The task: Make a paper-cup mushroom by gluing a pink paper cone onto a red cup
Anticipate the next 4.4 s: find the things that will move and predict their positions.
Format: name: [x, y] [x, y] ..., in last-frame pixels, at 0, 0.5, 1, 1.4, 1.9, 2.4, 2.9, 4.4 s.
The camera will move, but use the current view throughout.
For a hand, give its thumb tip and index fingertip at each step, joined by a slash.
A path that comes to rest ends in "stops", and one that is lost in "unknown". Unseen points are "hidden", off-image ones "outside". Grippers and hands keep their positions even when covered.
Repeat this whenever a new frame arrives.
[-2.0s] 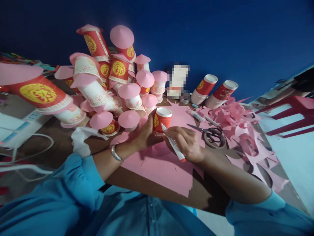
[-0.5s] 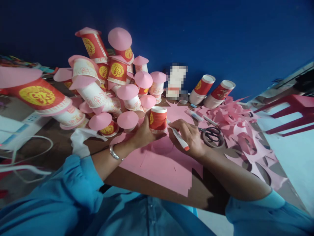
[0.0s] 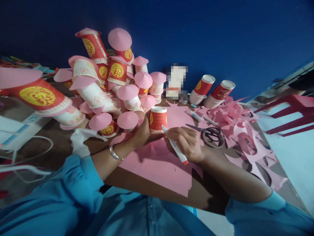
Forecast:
white marker with red end: [176, 146] [178, 142] [178, 142] [176, 143] [177, 145] [189, 115] [182, 117] [193, 135]
left hand: [168, 133]/[157, 110] [168, 137]/[160, 110] [167, 137]/[159, 109] [169, 135]/[160, 110] [168, 136]/[160, 110] [163, 132]/[160, 110] [161, 132]/[165, 111] [163, 130]/[164, 117]
right hand: [166, 138]/[165, 136] [169, 134]/[167, 131] [169, 133]/[167, 131] [168, 134]/[166, 134] [168, 135]/[167, 135] [175, 130]/[180, 103] [166, 135]/[175, 107] [182, 133]/[175, 114]

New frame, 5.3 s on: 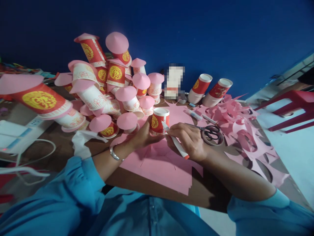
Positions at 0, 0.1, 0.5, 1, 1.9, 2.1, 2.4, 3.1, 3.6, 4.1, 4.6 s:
white marker with red end: [177, 144] [176, 143] [177, 141] [180, 138] [181, 138] [180, 139] [180, 142] [174, 143] [172, 146] [172, 145] [174, 142]
left hand: [167, 137]/[161, 121] [166, 137]/[160, 121] [166, 137]/[161, 120] [164, 134]/[164, 120] [166, 131]/[165, 125] [165, 131]/[164, 123] [165, 131]/[162, 120] [167, 139]/[161, 121] [166, 140]/[161, 120] [167, 137]/[160, 119] [164, 130]/[159, 119]
right hand: [168, 134]/[167, 136] [168, 135]/[166, 136] [169, 133]/[167, 134] [172, 130]/[170, 130] [172, 129]/[170, 131] [172, 131]/[170, 133] [172, 132]/[170, 135] [166, 136]/[165, 137] [164, 138]/[164, 140] [164, 138]/[163, 138] [168, 134]/[166, 136]

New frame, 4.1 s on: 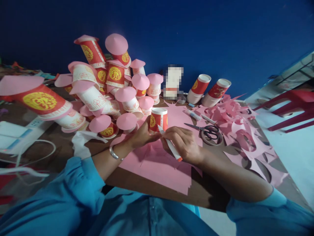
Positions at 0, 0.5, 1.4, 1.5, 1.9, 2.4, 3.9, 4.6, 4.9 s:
white marker with red end: [171, 145] [174, 142] [176, 138] [177, 140] [172, 144] [172, 143] [178, 137] [177, 139] [176, 140]
left hand: [166, 137]/[159, 120] [163, 130]/[159, 119] [163, 129]/[160, 120] [164, 130]/[159, 119] [165, 136]/[159, 119] [165, 136]/[159, 119] [165, 129]/[161, 121] [165, 136]/[160, 120] [166, 136]/[160, 120]
right hand: [164, 138]/[162, 138] [167, 134]/[165, 136] [170, 131]/[168, 132] [169, 132]/[167, 133] [165, 137]/[163, 137] [165, 135]/[164, 137] [171, 130]/[168, 131] [169, 131]/[167, 133] [169, 132]/[167, 134]

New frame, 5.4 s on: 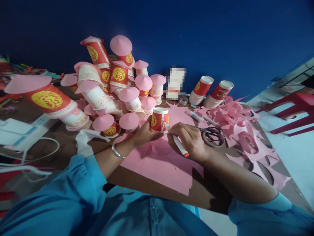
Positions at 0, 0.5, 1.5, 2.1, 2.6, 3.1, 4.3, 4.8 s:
red paper cup with gold emblem: [159, 121] [160, 121] hidden [159, 119] [165, 124] [168, 122] [169, 122] [168, 125]
white marker with red end: [177, 142] [177, 143] [191, 117] [181, 119] [182, 116] [185, 112] stops
right hand: [171, 133]/[169, 136] [171, 135]/[169, 138] [181, 114]/[183, 108] [172, 127]/[173, 108] [174, 122]/[176, 108] [179, 116]/[177, 106] [180, 117]/[178, 106] [181, 119]/[177, 106]

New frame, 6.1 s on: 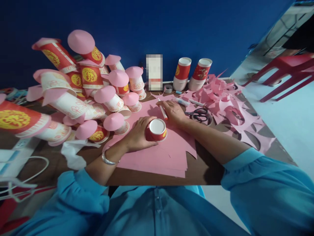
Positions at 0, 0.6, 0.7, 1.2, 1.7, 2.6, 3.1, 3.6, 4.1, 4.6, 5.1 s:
white marker with red end: [163, 111] [162, 111] [162, 110] [160, 111] [169, 103] [157, 112] [156, 114] [156, 113] [159, 105] [158, 102] [158, 102]
red marker cap: hidden hidden hidden [148, 121] [146, 117] [146, 119] [146, 121] [146, 120] [150, 105] [150, 102] [150, 102]
white glue stick: [183, 102] [183, 102] [183, 102] [183, 102] [183, 102] [183, 102] [183, 102] [183, 102] [174, 107] [164, 112] [155, 116]
left hand: [157, 143]/[157, 120] [158, 144]/[158, 121] [156, 143]/[156, 118] [147, 124]/[150, 119] [145, 119]/[148, 115] [148, 120]/[150, 119] [148, 122]/[151, 120] [149, 121]/[150, 119] [147, 120]/[150, 114] [146, 119]/[148, 113] [150, 119]/[149, 115]
right hand: [161, 118]/[156, 105] [163, 113]/[156, 106] [162, 114]/[156, 106] [162, 113]/[155, 107] [162, 103]/[158, 103] [153, 115]/[155, 114] [154, 115]/[154, 104] [156, 110]/[159, 111] [169, 102]/[167, 102] [170, 99]/[169, 97] [152, 118]/[152, 115]

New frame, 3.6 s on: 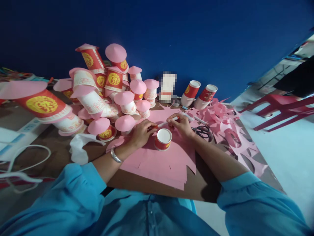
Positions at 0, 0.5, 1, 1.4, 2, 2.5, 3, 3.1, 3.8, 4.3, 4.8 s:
white marker with red end: [167, 123] [168, 116] [169, 113] stops
red marker cap: [154, 127] [159, 114] [160, 112] stops
white glue stick: [189, 117] [181, 120] [171, 123] [163, 125] [163, 124] [170, 116] [160, 123] stops
left hand: [156, 128]/[158, 127] [155, 127]/[158, 122] [155, 126]/[157, 121] [158, 127]/[158, 123] [156, 123]/[153, 129] [158, 127]/[156, 118] [157, 125]/[155, 123] stops
right hand: [167, 119]/[168, 121] [176, 115]/[174, 114] [178, 112]/[177, 110] [160, 126]/[160, 123] [163, 123]/[163, 122] [169, 118]/[169, 114] [164, 125]/[162, 120] [164, 123]/[162, 121] [166, 119]/[166, 126] [165, 121]/[166, 126] [166, 120]/[168, 129]

